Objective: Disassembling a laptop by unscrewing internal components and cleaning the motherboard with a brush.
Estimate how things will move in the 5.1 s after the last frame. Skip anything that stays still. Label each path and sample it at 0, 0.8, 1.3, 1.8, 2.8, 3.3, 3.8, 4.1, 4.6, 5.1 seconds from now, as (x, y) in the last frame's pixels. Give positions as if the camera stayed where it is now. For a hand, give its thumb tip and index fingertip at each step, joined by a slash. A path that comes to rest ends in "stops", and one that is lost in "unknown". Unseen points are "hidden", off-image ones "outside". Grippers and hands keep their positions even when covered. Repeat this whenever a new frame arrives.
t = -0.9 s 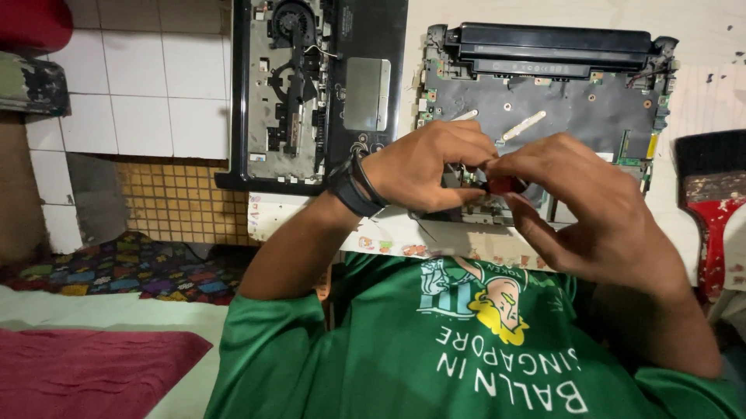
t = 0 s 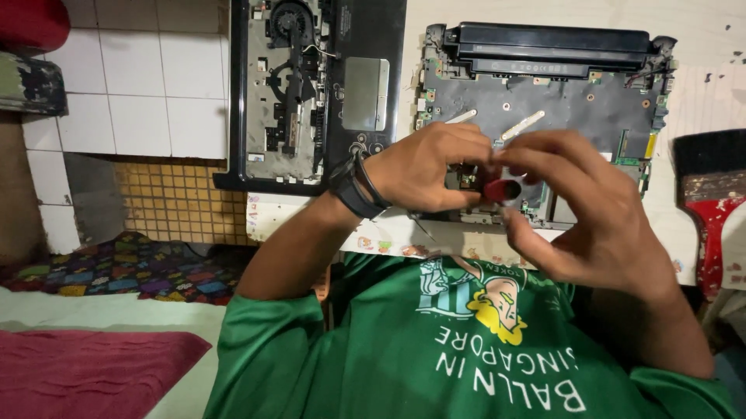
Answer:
red-handled screwdriver: (499, 189) (503, 186) (554, 163) (623, 156) (593, 198) (593, 191) (709, 159) outside outside outside
left hand: (497, 202)/(489, 185) (496, 202)/(498, 181) (474, 172)/(501, 157) (525, 191)/(526, 154) (548, 192)/(537, 186) (553, 193)/(545, 183) (551, 194)/(534, 181) (543, 169)/(527, 157) stops
right hand: (505, 209)/(499, 157) (497, 205)/(498, 164) (561, 164)/(566, 146) (666, 145)/(672, 129) (588, 214)/(573, 196) (549, 192)/(549, 190) (643, 149)/(647, 144) (737, 94)/(731, 100) (720, 90)/(726, 92) (730, 91)/(732, 89)

